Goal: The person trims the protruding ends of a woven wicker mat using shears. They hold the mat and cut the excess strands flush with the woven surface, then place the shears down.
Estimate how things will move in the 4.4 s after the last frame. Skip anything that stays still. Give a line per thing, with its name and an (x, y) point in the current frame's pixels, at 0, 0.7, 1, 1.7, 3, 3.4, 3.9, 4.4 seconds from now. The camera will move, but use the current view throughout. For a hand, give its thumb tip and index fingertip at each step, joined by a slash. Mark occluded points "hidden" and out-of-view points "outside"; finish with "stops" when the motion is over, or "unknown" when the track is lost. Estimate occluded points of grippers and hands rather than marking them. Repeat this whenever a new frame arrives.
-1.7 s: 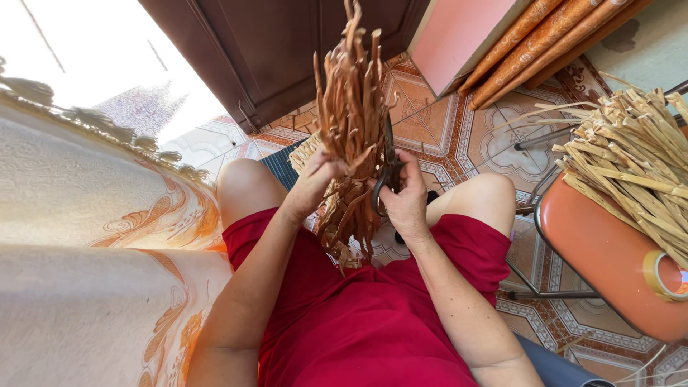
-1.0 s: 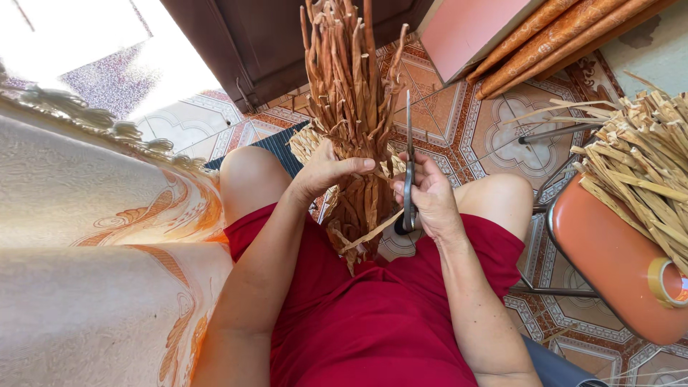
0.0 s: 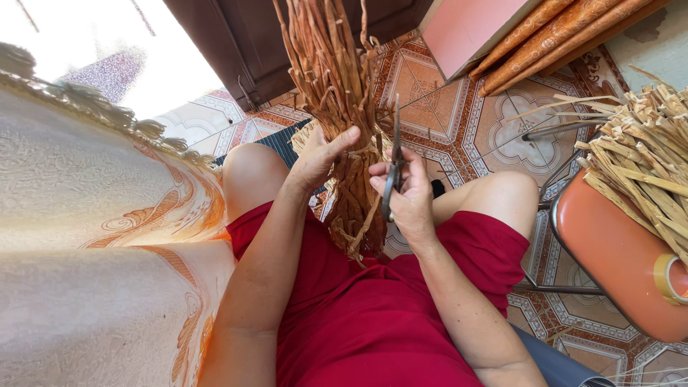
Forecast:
bundle of brown dried reeds: (344, 124) (362, 126) (390, 134) (427, 140) (360, 124) stops
dark-handled metal shears: (394, 167) (405, 153) (415, 142) (462, 142) (430, 161) (405, 163) (397, 166) (411, 157)
left hand: (355, 133)/(359, 118) (369, 143)/(370, 120) (368, 144)/(377, 126) (369, 153)/(362, 153) (345, 128)/(377, 122) (350, 128)/(382, 125) (364, 135)/(374, 129) (362, 126)/(375, 126)
right hand: (375, 180)/(390, 151) (375, 170)/(403, 132) (383, 151)/(418, 120) (423, 149)/(452, 130) (392, 170)/(413, 153) (374, 171)/(403, 149) (381, 172)/(399, 154) (389, 168)/(405, 150)

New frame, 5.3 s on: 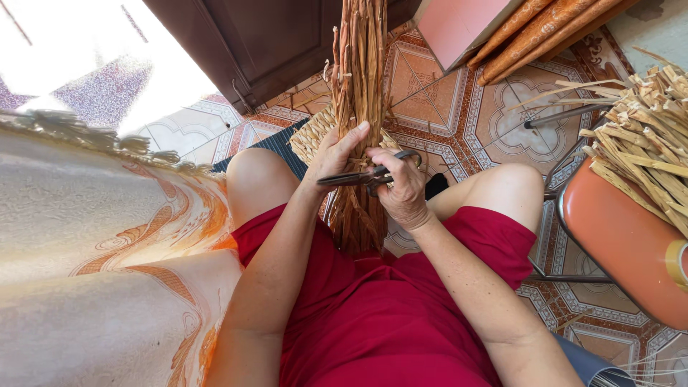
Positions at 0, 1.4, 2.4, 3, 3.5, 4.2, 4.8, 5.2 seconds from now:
dark-handled metal shears: (369, 176) (372, 146) (429, 139) (434, 125) (404, 161) (408, 163) (390, 186) (444, 137)
left hand: (363, 124)/(373, 124) (360, 121)/(366, 132) (367, 129)/(374, 129) (372, 131)/(379, 135) (372, 133)/(379, 136) (366, 121)/(374, 125) (358, 116)/(365, 118) (378, 142)/(380, 137)
right hand: (369, 167)/(378, 156) (370, 171)/(388, 145) (402, 154)/(420, 136) (405, 138)/(427, 119) (386, 190)/(388, 157) (391, 177)/(394, 155) (380, 196)/(386, 167) (428, 142)/(430, 124)

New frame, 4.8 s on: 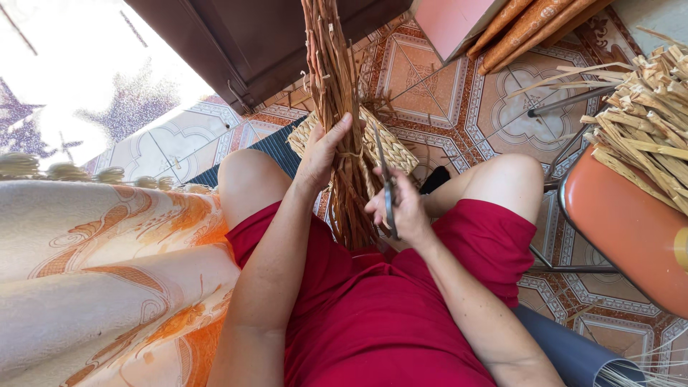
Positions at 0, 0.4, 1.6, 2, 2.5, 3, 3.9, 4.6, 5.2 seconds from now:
bundle of brown dried reeds: (341, 120) (356, 123) (338, 126) (343, 123) (347, 124) (349, 125) (340, 123) (341, 126) (350, 127)
dark-handled metal shears: (386, 185) (438, 133) (361, 175) (391, 142) (394, 138) (416, 148) (488, 153) (384, 152) (420, 142)
left hand: (348, 116)/(357, 118) (370, 142)/(373, 136) (354, 133)/(360, 137) (359, 135)/(362, 133) (363, 138)/(366, 137) (365, 138)/(368, 139) (353, 130)/(357, 128) (358, 135)/(360, 130) (366, 140)/(371, 141)
right hand: (376, 196)/(380, 166) (421, 138)/(422, 120) (359, 171)/(366, 153) (365, 158)/(381, 135) (367, 149)/(385, 139) (386, 154)/(406, 144) (460, 145)/(471, 146) (369, 166)/(386, 150) (396, 152)/(405, 143)

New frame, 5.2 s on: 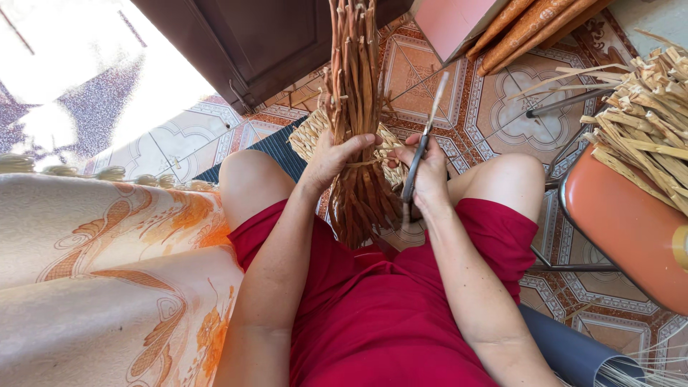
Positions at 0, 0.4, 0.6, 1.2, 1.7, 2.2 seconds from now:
bundle of brown dried reeds: (354, 124) (339, 122) (345, 128) (361, 133) (389, 130) (388, 123)
dark-handled metal shears: (424, 140) (412, 155) (433, 141) (397, 150) (413, 132) (425, 118)
left hand: (369, 137)/(375, 138) (351, 129)/(356, 121) (354, 147)/(362, 135) (369, 151)/(369, 139) (392, 185)/(369, 123) (396, 153)/(389, 132)
right hand: (399, 149)/(408, 141) (403, 166)/(410, 149) (418, 151)/(426, 137) (374, 169)/(393, 142) (387, 149)/(401, 124) (401, 130)/(407, 99)

